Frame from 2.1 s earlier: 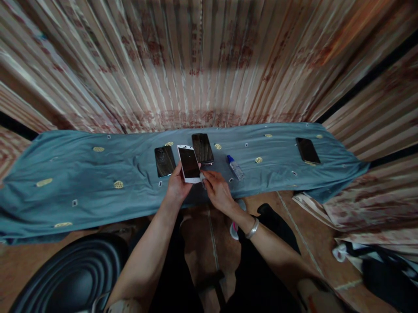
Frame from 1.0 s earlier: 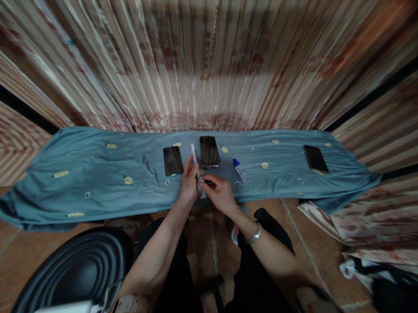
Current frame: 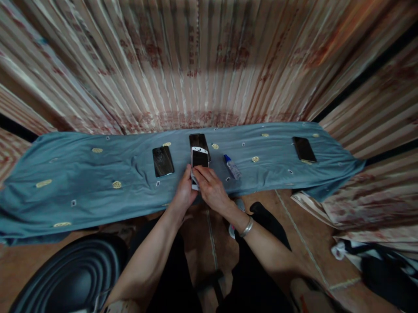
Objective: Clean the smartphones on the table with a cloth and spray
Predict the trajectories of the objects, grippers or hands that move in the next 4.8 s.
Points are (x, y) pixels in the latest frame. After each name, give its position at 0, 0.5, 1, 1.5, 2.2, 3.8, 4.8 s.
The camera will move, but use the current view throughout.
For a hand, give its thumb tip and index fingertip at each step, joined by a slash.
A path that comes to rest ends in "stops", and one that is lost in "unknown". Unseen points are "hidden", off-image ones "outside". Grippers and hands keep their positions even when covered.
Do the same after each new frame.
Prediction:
white smartphone: (200, 167) (207, 174) (198, 170) (184, 167) (186, 170) (195, 182) (191, 183)
small grey cleaning cloth: (195, 177) (205, 161) (202, 168) (189, 185) (200, 180) (200, 166) (195, 166)
left hand: (191, 164)/(197, 162) (200, 167)/(207, 164) (190, 165)/(199, 163) (174, 164)/(184, 159) (175, 167)/(185, 164) (204, 191)/(196, 171) (192, 178)/(198, 177)
right hand: (199, 181)/(189, 170) (208, 168)/(201, 155) (205, 172)/(198, 161) (193, 188)/(182, 180) (194, 174)/(196, 172) (199, 163)/(196, 157) (192, 166)/(190, 156)

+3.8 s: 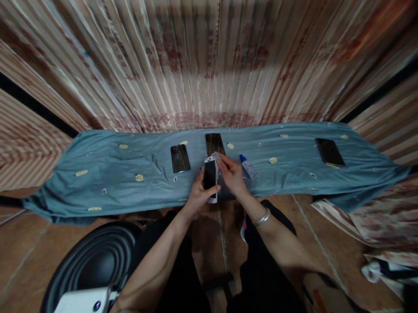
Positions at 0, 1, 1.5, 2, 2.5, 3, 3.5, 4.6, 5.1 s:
white smartphone: (210, 178) (207, 178) (202, 177) (202, 178) (197, 176) (201, 178) (194, 176) (184, 173) (189, 173)
small grey cleaning cloth: (217, 163) (211, 163) (202, 162) (205, 162) (204, 167) (198, 165) (192, 180) (197, 186) (200, 184)
left hand: (219, 187)/(211, 168) (209, 174)/(214, 174) (202, 170)/(209, 165) (200, 170)/(209, 168) (190, 167)/(202, 165) (191, 169)/(203, 162) (184, 169)/(197, 168) (173, 165)/(189, 164) (178, 164)/(192, 164)
right hand: (216, 160)/(213, 154) (209, 162)/(207, 153) (204, 173)/(196, 157) (209, 168)/(201, 154) (208, 171)/(200, 161) (204, 173)/(193, 163) (198, 187)/(183, 179) (198, 190)/(190, 185) (202, 185)/(193, 178)

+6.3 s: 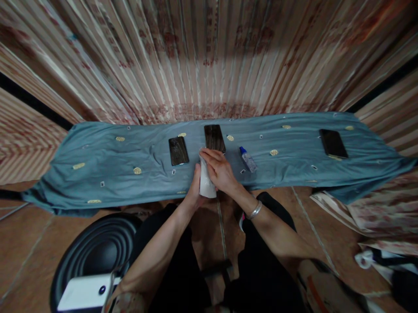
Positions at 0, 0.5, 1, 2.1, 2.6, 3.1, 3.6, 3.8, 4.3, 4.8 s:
white smartphone: (207, 175) (194, 168) (191, 166) (191, 167) (190, 166) (202, 171) (207, 174) (205, 173) (202, 172) (198, 170)
small grey cleaning cloth: (203, 155) (191, 177) (191, 174) (198, 171) (191, 186) (200, 164) (206, 156) (209, 158) (210, 159) (205, 162)
left hand: (199, 165)/(212, 161) (182, 162)/(198, 162) (181, 159)/(196, 161) (179, 159)/(194, 156) (178, 158)/(198, 163) (193, 165)/(204, 158) (200, 166)/(210, 161) (197, 167)/(211, 166) (193, 164)/(207, 164) (187, 161)/(199, 157)
right hand: (209, 163)/(197, 154) (196, 183)/(184, 174) (197, 183)/(185, 173) (204, 178)/(192, 168) (198, 193)/(182, 183) (205, 174)/(193, 161) (210, 160)/(201, 147) (212, 159)/(205, 148) (212, 159)/(206, 150) (210, 166)/(200, 156)

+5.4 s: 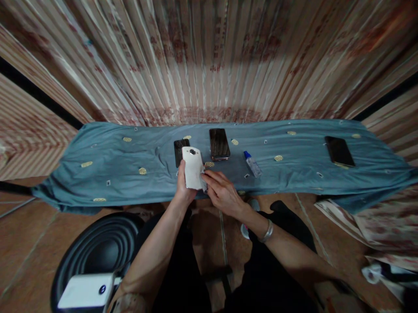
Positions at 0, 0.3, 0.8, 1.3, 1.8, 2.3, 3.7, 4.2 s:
white smartphone: (193, 168) (193, 168) (198, 171) (205, 173) (213, 179) (207, 172) stops
small grey cleaning cloth: (203, 179) (201, 183) (193, 187) (203, 173) (215, 160) (222, 161) (226, 165) (216, 155)
left hand: (182, 160)/(199, 160) (182, 160)/(199, 161) (189, 166)/(201, 168) (197, 168)/(207, 161) (207, 169)/(218, 172) (200, 162)/(213, 165) (203, 168)/(210, 166) (198, 166)/(211, 165)
right hand: (209, 185)/(198, 176) (204, 188)/(195, 181) (197, 190)/(186, 183) (207, 175)/(196, 165) (220, 163)/(212, 152) (225, 158)/(219, 155) (224, 157)/(221, 159) (217, 167)/(210, 155)

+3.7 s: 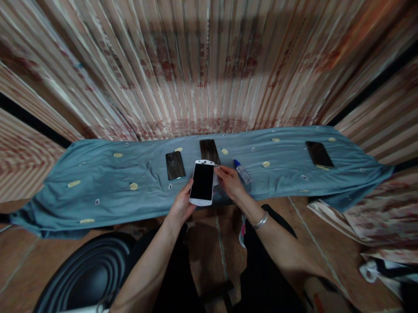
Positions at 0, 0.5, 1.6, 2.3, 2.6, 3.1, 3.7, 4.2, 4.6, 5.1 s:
white smartphone: (202, 183) (200, 182) (198, 184) (203, 187) (201, 185) (199, 183) (189, 178) (183, 176) (184, 172) (183, 173)
small grey cleaning cloth: (216, 176) (207, 167) (191, 181) (204, 165) (207, 167) (210, 176) (199, 189) (191, 201) (198, 195) (196, 197)
left hand: (195, 180)/(202, 178) (189, 178)/(202, 176) (184, 175)/(199, 177) (198, 180)/(205, 181) (197, 180)/(203, 179) (193, 178)/(198, 176) (182, 174)/(189, 174) (174, 171)/(186, 172) (182, 172)/(183, 163) (186, 176)/(180, 164)
right hand: (214, 168)/(211, 170) (208, 178)/(201, 167) (196, 189)/(186, 180) (208, 176)/(200, 162) (211, 174)/(204, 161) (208, 172)/(205, 166) (197, 188)/(196, 190) (189, 199)/(188, 196) (196, 192)/(195, 189) (193, 193)/(192, 190)

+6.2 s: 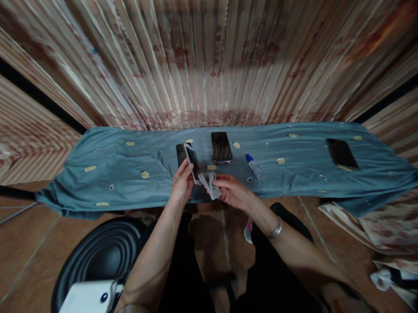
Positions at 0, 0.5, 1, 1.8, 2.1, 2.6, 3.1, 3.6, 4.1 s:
white smartphone: (192, 163) (203, 168) (207, 171) (213, 179) (215, 180) (211, 174) (204, 170) (210, 173) (208, 171)
small grey cleaning cloth: (210, 184) (206, 176) (201, 174) (211, 166) (217, 160) (219, 162) (202, 170) (209, 166) (202, 166)
left hand: (194, 164)/(191, 157) (194, 164)/(205, 165) (195, 166)/(206, 167) (208, 170)/(215, 170) (213, 173)/(218, 173) (207, 171)/(213, 166) (193, 167)/(203, 166) (201, 169)/(210, 167) (197, 166)/(207, 165)
right hand: (210, 183)/(206, 180) (212, 183)/(203, 171) (209, 183)/(198, 170) (215, 172)/(208, 161) (222, 166)/(213, 152) (223, 167)/(218, 151) (208, 184)/(197, 170) (215, 174)/(205, 161) (209, 179)/(199, 166)

